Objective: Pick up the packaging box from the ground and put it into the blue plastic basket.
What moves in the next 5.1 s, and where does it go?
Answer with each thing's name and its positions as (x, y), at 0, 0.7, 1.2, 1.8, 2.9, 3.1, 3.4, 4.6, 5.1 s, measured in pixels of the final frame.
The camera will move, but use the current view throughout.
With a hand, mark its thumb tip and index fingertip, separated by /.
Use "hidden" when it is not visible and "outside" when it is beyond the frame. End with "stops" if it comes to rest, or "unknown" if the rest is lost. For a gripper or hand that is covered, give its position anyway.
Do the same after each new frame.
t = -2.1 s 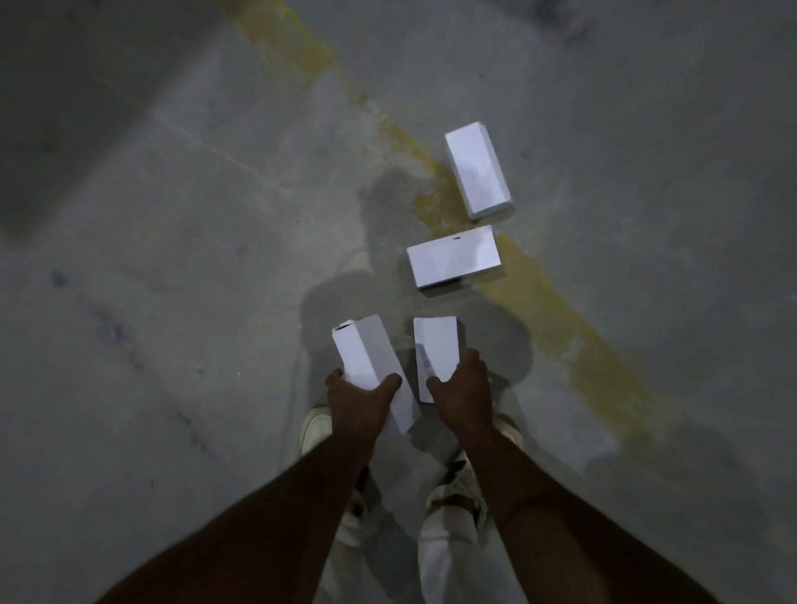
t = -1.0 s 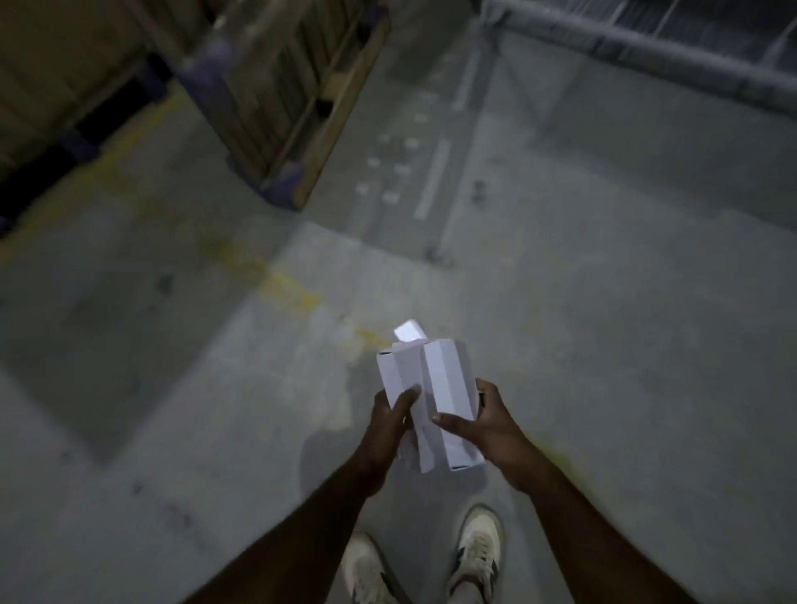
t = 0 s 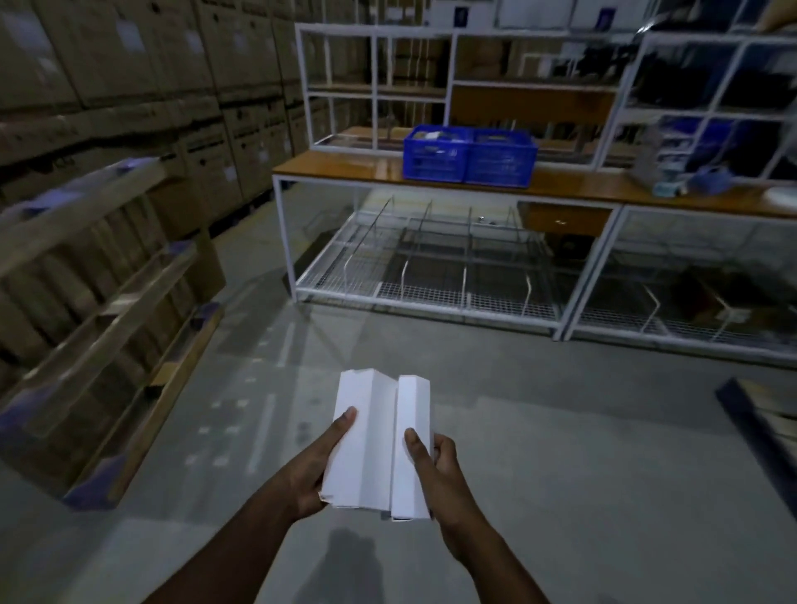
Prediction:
pair of white packaging boxes: (364, 438) (437, 285) (455, 240) (481, 194) (489, 114) (489, 128) (491, 149) (484, 140) hidden
white packaging box: (412, 446) (469, 288) (480, 239) (501, 196) (501, 118) (500, 131) (498, 153) (489, 140) hidden
left hand: (363, 408)/(378, 425) (435, 268)/(445, 285) (459, 228)/(455, 240) (484, 184)/(477, 196) (493, 112)/(484, 117) (496, 121)/(483, 130) (494, 145)/(482, 151) (417, 180)/(412, 184) (398, 244)/(390, 249)
right hand: (414, 427)/(424, 428) (470, 276)/(466, 289) (486, 226)/(476, 235) (506, 186)/(494, 194) (503, 111)/(507, 115) (499, 121)/(500, 131) (495, 152)/(503, 156) (424, 168)/(419, 169) (402, 234)/(396, 236)

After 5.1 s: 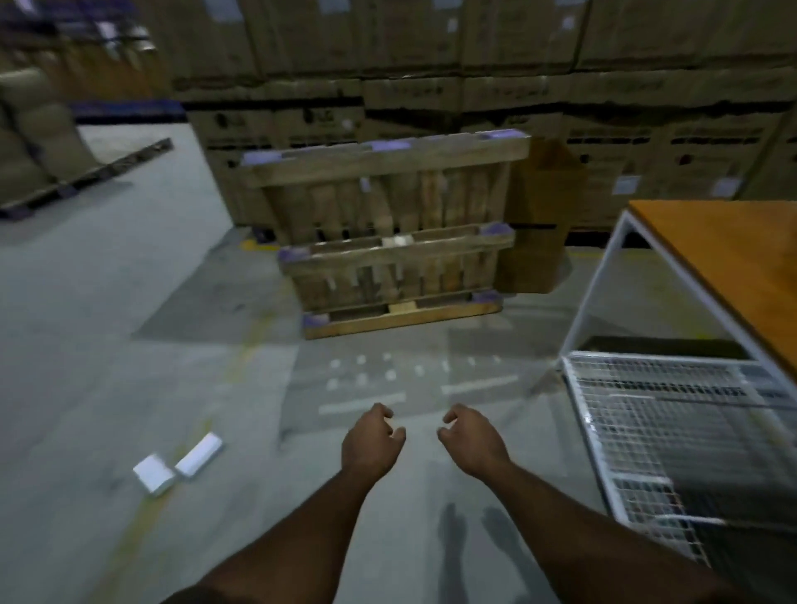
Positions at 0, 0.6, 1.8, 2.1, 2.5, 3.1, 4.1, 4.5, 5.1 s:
white packaging box: (199, 455) (199, 455) (199, 455) (199, 455) (199, 455) (198, 454) (134, 479) (140, 473) (136, 365)
white packaging box: (154, 473) (154, 473) (154, 473) (154, 473) (154, 473) (154, 473) (154, 473) (159, 463) (165, 346)
left hand: (404, 425)/(392, 414) (232, 447)/(224, 453) (53, 395)/(49, 399) (59, 372)/(54, 375) (107, 386)/(105, 386) (158, 455)/(158, 459) (134, 454)/(132, 470) (132, 455)/(137, 463) (129, 345)/(136, 357)
right hand: (440, 426)/(445, 419) (260, 412)/(263, 411) (100, 359)/(106, 359) (100, 355)/(105, 354) (139, 380)/(142, 377) (190, 454)/(185, 446) (155, 456)/(154, 462) (145, 460)/(163, 464) (150, 335)/(166, 340)

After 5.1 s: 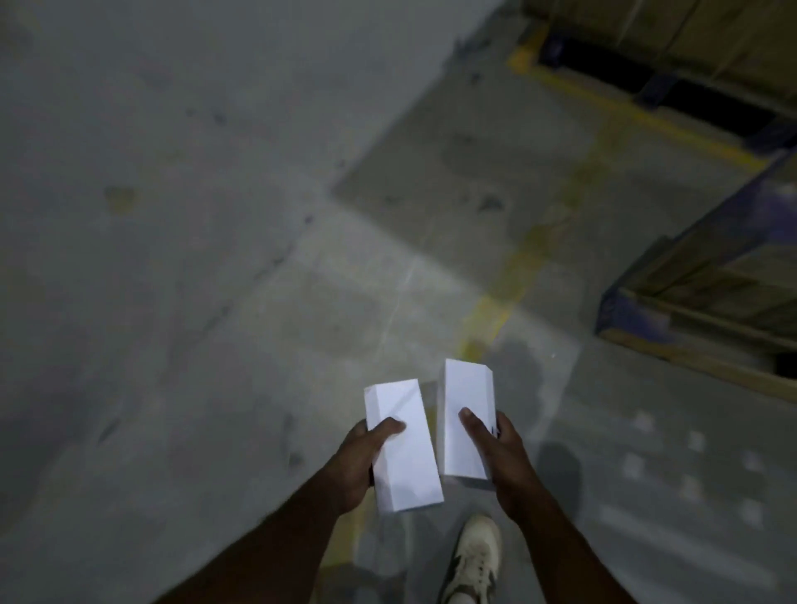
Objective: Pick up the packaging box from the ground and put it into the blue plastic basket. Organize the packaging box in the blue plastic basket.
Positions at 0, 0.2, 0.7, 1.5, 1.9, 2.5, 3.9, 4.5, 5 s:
white packaging box: (403, 445) (453, 417) (633, 437) hidden hidden hidden hidden hidden hidden
white packaging box: (467, 418) (534, 392) outside hidden hidden hidden hidden hidden hidden
left hand: (411, 424)/(405, 422) (483, 394)/(465, 389) outside/(687, 388) unknown
right hand: (461, 415)/(474, 408) (536, 392)/(552, 371) outside unknown

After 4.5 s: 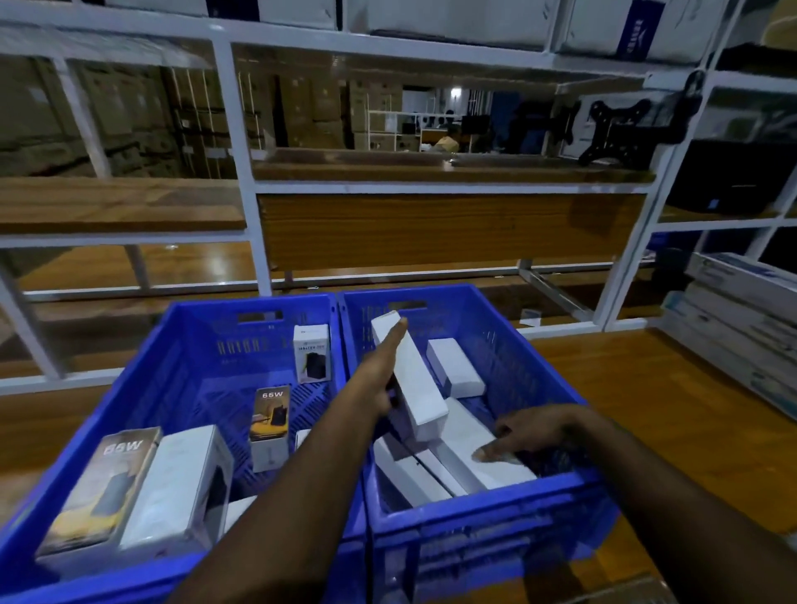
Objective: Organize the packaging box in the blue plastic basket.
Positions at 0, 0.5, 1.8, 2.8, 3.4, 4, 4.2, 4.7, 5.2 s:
white packaging box: (410, 375) (416, 331) (466, 283) (437, 264) (455, 307) (455, 323) (452, 326) (462, 308) (462, 308)
white packaging box: (479, 448) (474, 454) (474, 454) (474, 454) (474, 454) (474, 454) (474, 454) (476, 461) (459, 417)
left hand: (414, 320)/(416, 348) (387, 292)/(402, 326) (412, 306)/(403, 314) (370, 298)/(408, 312) (425, 349)/(409, 350) (426, 389)/(423, 388) (425, 390)/(418, 387) (366, 301)/(364, 303) (358, 306)/(357, 309)
right hand: (474, 452)/(505, 457) (420, 346)/(414, 332) (463, 303)/(468, 310) (411, 341)/(417, 300) (434, 348)/(432, 354) (437, 373)/(436, 373) (439, 376)/(451, 373) (436, 410)/(438, 402) (442, 364)/(437, 359)

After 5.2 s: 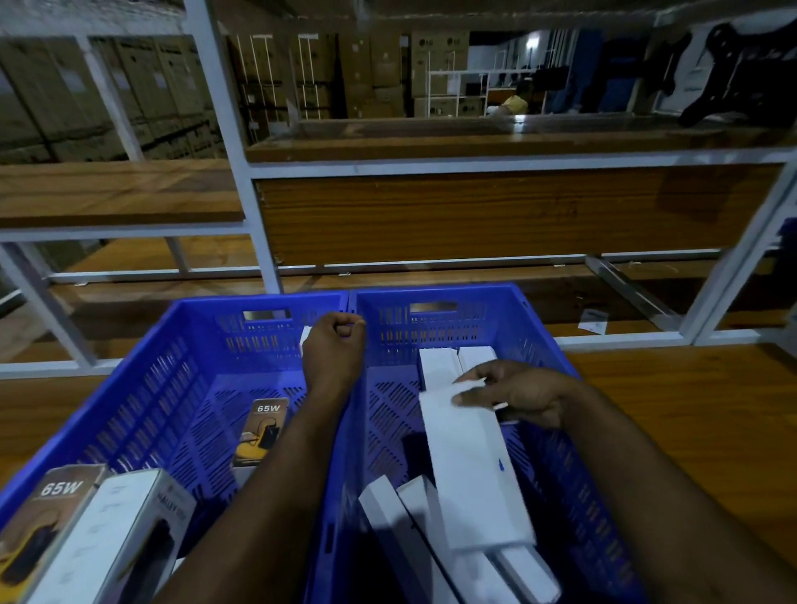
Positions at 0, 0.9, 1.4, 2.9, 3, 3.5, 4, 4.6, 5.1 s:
white packaging box: (476, 466) (448, 337) (425, 326) (443, 355) (437, 354) (430, 370) (389, 393) (383, 384) (381, 381)
left hand: (357, 318)/(357, 320) (409, 306)/(414, 317) (383, 306)/(394, 325) (411, 345)/(397, 321) (397, 331)/(372, 306) (347, 316)/(342, 308) (327, 319)/(324, 315) (329, 319)/(328, 316) (343, 317)/(345, 316)
right hand: (454, 401)/(452, 390) (476, 346)/(471, 348) (438, 359)/(460, 302) (466, 347)/(472, 340) (469, 355)/(474, 346) (458, 357)/(469, 366) (399, 411)/(403, 413) (389, 423)/(383, 422) (399, 405)/(408, 411)

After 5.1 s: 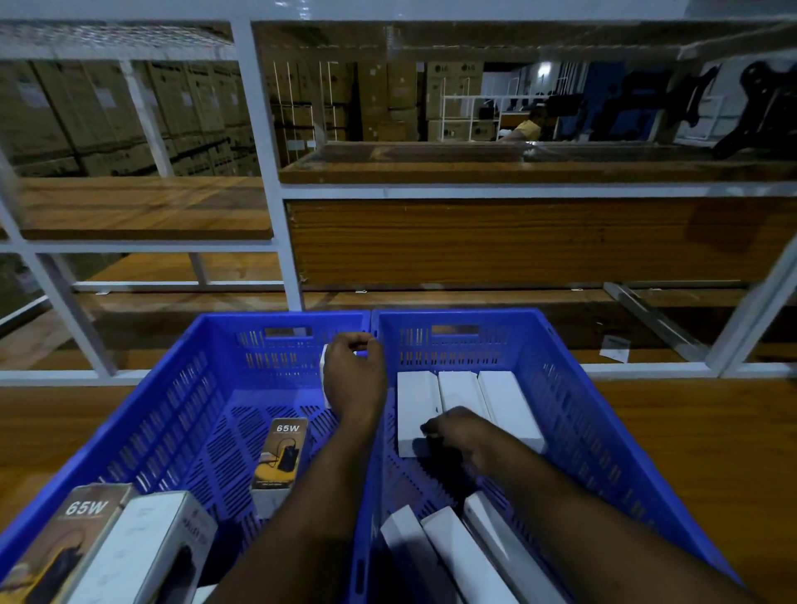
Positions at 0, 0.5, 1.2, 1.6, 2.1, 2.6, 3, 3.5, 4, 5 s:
white packaging box: (513, 550) (524, 570) (519, 532) (497, 444) (469, 382) (483, 370) (482, 385) (470, 370) (494, 380) (514, 392)
white packaging box: (418, 411) (466, 426) stops
left hand: (370, 339)/(371, 338) (408, 353)/(406, 353) (433, 369)/(436, 363) (474, 397)/(451, 395) (454, 385)/(473, 397) (444, 351)/(460, 382) (452, 372)/(457, 391) (441, 354)/(423, 357) (470, 380)/(460, 384) (429, 355)/(429, 352)
right hand: (422, 430)/(430, 437) (465, 545)/(464, 497) (490, 471)/(480, 454) (500, 389)/(496, 389) (500, 391)/(490, 335) (488, 379)/(476, 383) (484, 390)/(473, 395) (497, 386)/(499, 373) (524, 354)/(517, 359) (507, 411)/(506, 413)

